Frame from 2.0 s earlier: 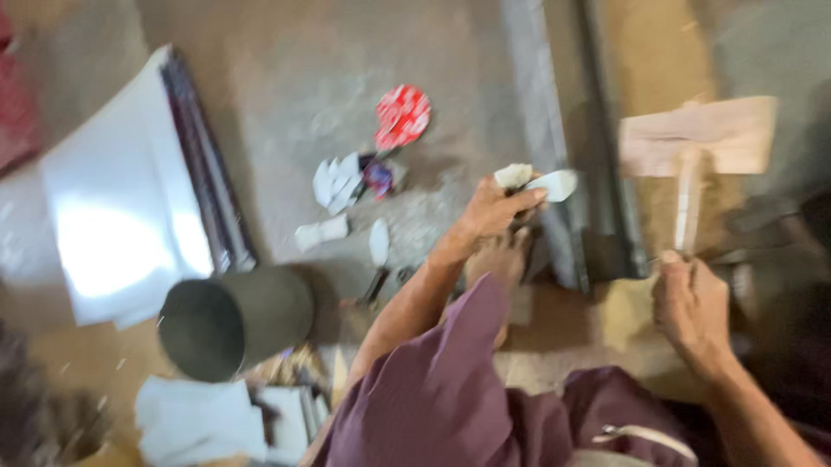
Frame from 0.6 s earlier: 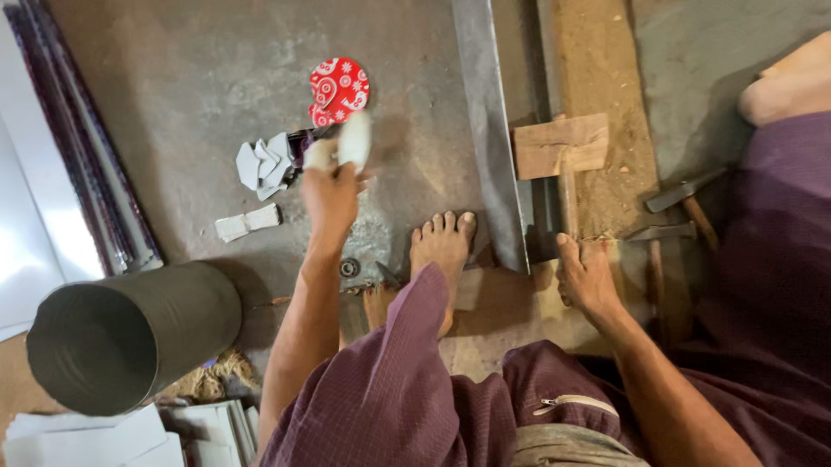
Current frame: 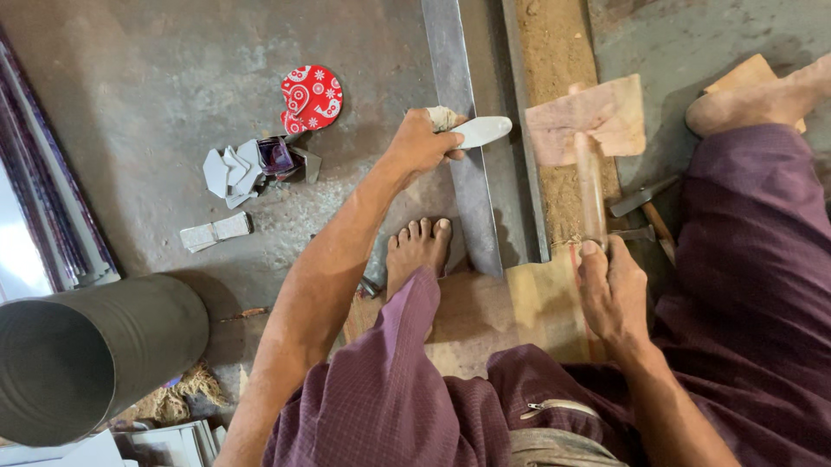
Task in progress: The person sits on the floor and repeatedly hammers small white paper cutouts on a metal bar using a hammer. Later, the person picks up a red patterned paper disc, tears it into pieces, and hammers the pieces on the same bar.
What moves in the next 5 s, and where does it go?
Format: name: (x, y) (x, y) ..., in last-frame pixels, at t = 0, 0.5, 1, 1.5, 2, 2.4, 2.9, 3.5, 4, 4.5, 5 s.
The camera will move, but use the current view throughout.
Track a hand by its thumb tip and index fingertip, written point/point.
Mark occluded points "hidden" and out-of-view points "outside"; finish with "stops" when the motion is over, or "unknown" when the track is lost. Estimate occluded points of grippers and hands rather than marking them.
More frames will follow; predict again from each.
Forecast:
wooden mallet: (587, 156) (561, 137) (539, 127) (637, 70) (524, 133) (507, 140) (576, 103) (567, 129) (664, 124) (538, 123) (543, 104)
white oval cutout with red patterned back: (478, 131) (475, 132) (476, 131) (478, 131) (469, 131) (459, 136) (477, 131) (471, 133) (465, 134) (466, 132) (490, 217)
left hand: (457, 139)/(466, 126) (459, 138)/(467, 127) (462, 135)/(468, 122) (463, 134)/(469, 120) (462, 133)/(469, 121) (452, 116)/(458, 117) (451, 111)/(445, 116) (447, 112)/(440, 125) (449, 110)/(443, 106) (453, 103)/(446, 116) (524, 163)/(516, 155)
right hand: (588, 245)/(586, 255) (550, 234)/(566, 234) (552, 222)/(573, 226) (584, 204)/(598, 203) (545, 223)/(571, 228) (532, 229)/(557, 236) (572, 225)/(578, 228) (573, 206)/(568, 224) (609, 197)/(583, 220) (544, 198)/(545, 220) (501, 215)/(519, 210)

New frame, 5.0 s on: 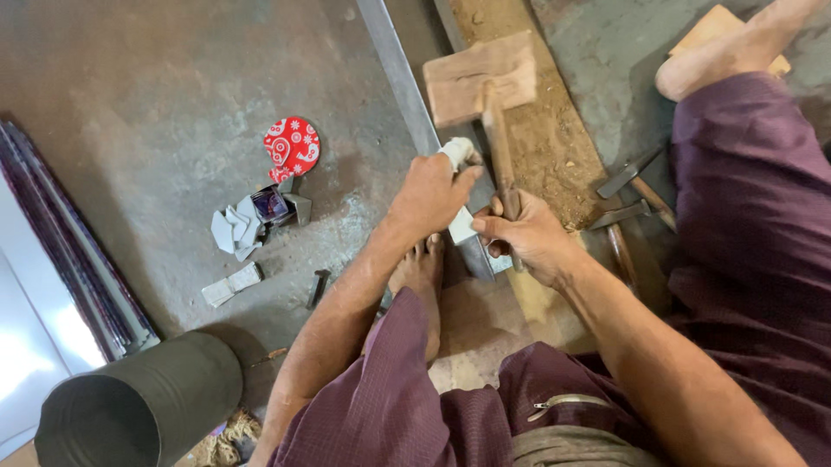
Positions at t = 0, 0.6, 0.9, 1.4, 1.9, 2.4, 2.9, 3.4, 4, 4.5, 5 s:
wooden mallet: (491, 110) (539, 92) (570, 128) (598, 135) (626, 142) (654, 149) stops
long steel channel bar: (439, 130) (439, 130) (439, 130) (439, 130) (439, 130) (439, 130) (439, 130) (458, 176) (447, 133) (481, 115) (507, 97)
white oval cutout with red patterned back: (464, 226) (440, 170) (444, 167) (278, 187) (255, 215) stops
left hand: (482, 169)/(476, 162) (438, 173)/(439, 173) (441, 173)/(442, 170) (291, 208)/(277, 198) (226, 403)/(223, 385) outside (444, 280)/(450, 289) (468, 271)/(505, 277) (461, 275)/(483, 273) (520, 269)/(518, 267) (462, 272)/(451, 251)
right hand: (473, 222)/(490, 213) (547, 184)/(546, 203) (610, 208)/(597, 232) unknown

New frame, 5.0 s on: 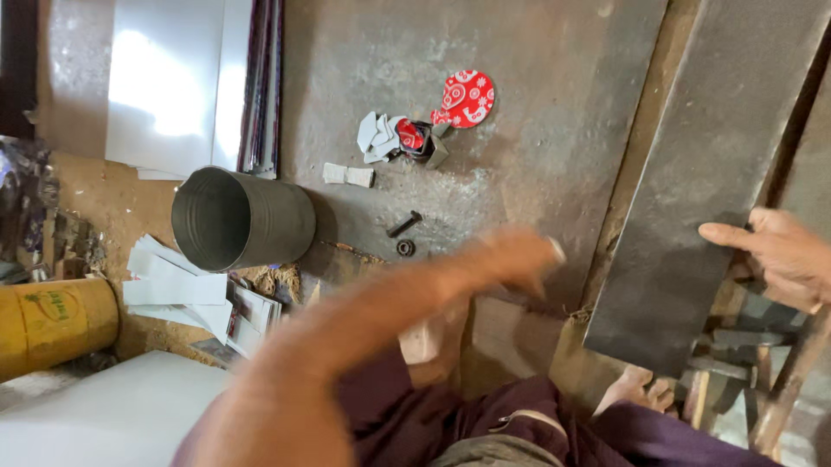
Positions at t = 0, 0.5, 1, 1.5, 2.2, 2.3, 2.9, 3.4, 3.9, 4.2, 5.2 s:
long steel channel bar: (708, 182) (640, 199) stops
bunch of bent red and purple cutouts: (419, 141) (419, 141) (439, 148) (461, 168) (503, 172) (500, 176) (526, 181) (516, 191) (518, 190) (512, 202) (493, 208)
left hand: (535, 295)/(539, 271) (406, 170)/(405, 99) (422, 148)/(424, 131) (471, 182)/(471, 144) (484, 160)/(484, 138) (479, 185)/(480, 134) (507, 204)/(514, 165) (483, 183)/(491, 172) (495, 212)/(498, 164) (491, 184)/(492, 137) (446, 219)/(440, 200)
right hand: (706, 230)/(722, 239) (609, 206)/(640, 143) (451, 181)/(447, 125) (459, 200)/(467, 152) (506, 172)/(513, 148) (521, 166)/(530, 145) (545, 198)/(553, 180) (523, 227)/(539, 188) (524, 198)/(518, 162) (532, 181)/(540, 177) (526, 217)/(541, 215)

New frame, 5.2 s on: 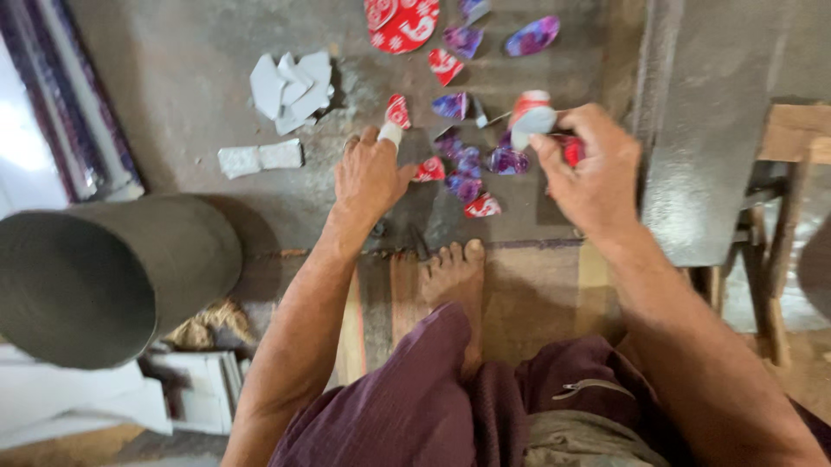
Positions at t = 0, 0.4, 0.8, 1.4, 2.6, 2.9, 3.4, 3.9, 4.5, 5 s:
bunch of bent red and purple cutouts: (474, 143) (463, 157) (463, 150) (464, 136) (498, 100) (487, 108) (496, 86) stops
left hand: (409, 173)/(393, 152) (379, 214)/(364, 194) (400, 237)/(400, 224) (392, 284)/(369, 267) (464, 136)/(469, 71) (439, 117)/(433, 101) (456, 189)/(419, 147) (579, 363)/(591, 325) (491, 234)/(481, 207) (500, 206)/(476, 183)
right hand: (534, 142)/(552, 135) (485, 182)/(505, 126) (492, 152)/(495, 143) (504, 157)/(505, 129) (523, 49)/(546, 8) (525, 68)/(522, 38) (671, 215)/(672, 186) outside outside (618, 257)/(597, 258)

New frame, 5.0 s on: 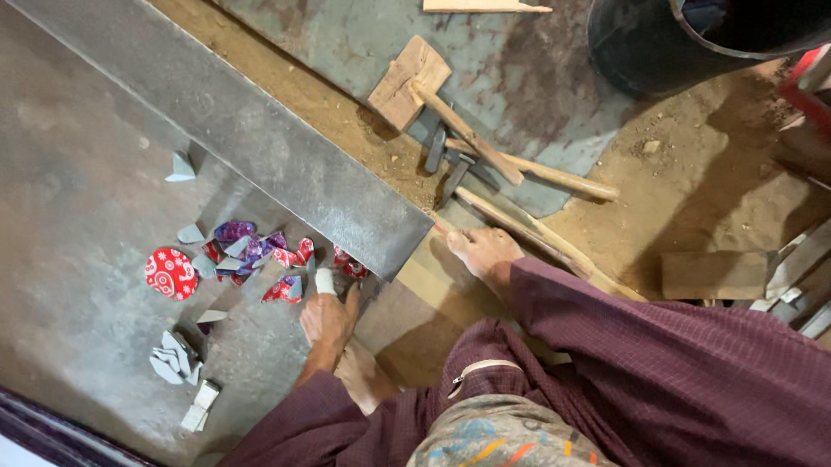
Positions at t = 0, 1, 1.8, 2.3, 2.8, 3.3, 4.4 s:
small steel hammer with wooden handle: (500, 161) (500, 161) (500, 161) (477, 143) (485, 136) (436, 186) (383, 188)
bent red patterned cutout: hidden (347, 255) (361, 245) (270, 260) (240, 223) (301, 199) (319, 197)
left hand: (357, 286)/(331, 288) (312, 290)/(305, 281) (346, 252)/(344, 248) (277, 264)/(269, 259) (256, 221)/(251, 218) (296, 200)/(290, 203) (314, 193)/(303, 195)
right hand: (454, 237)/(460, 241) (424, 161)/(427, 177) (348, 194)/(351, 187) (477, 154)/(490, 139) (518, 155)/(546, 147) (474, 209)/(497, 199) (419, 211)/(446, 194)

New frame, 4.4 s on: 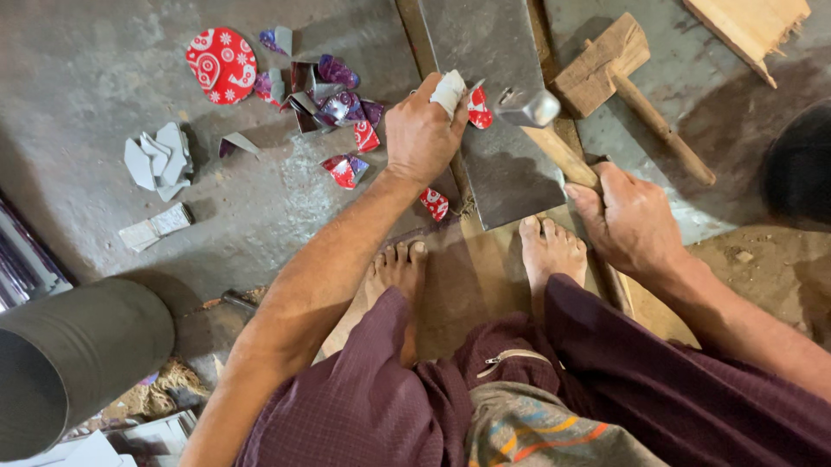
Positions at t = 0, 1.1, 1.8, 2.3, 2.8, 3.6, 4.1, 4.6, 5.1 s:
small steel hammer with wooden handle: (551, 143) (564, 157) (527, 205) (527, 205) (527, 205) (536, 179) (525, 147) (535, 149) (522, 151)
bent red patterned cutout: (476, 106) (475, 106) (469, 122) (441, 110) (448, 92) (471, 112) stops
left hand: (466, 99)/(457, 93) (467, 104)/(465, 83) (465, 111)/(458, 93) (429, 107)/(417, 105) (436, 91)/(424, 89) (460, 108)/(451, 101) (461, 108)/(454, 100) (461, 111)/(455, 100) (456, 107)/(446, 103)
right hand: (565, 188)/(595, 189) (562, 184)/(581, 176) (606, 183)/(593, 178) (521, 124)/(518, 120) (496, 108)/(493, 109) (578, 223)/(599, 232) (570, 202)/(597, 202) (569, 206)/(593, 224) (561, 196)/(577, 190)

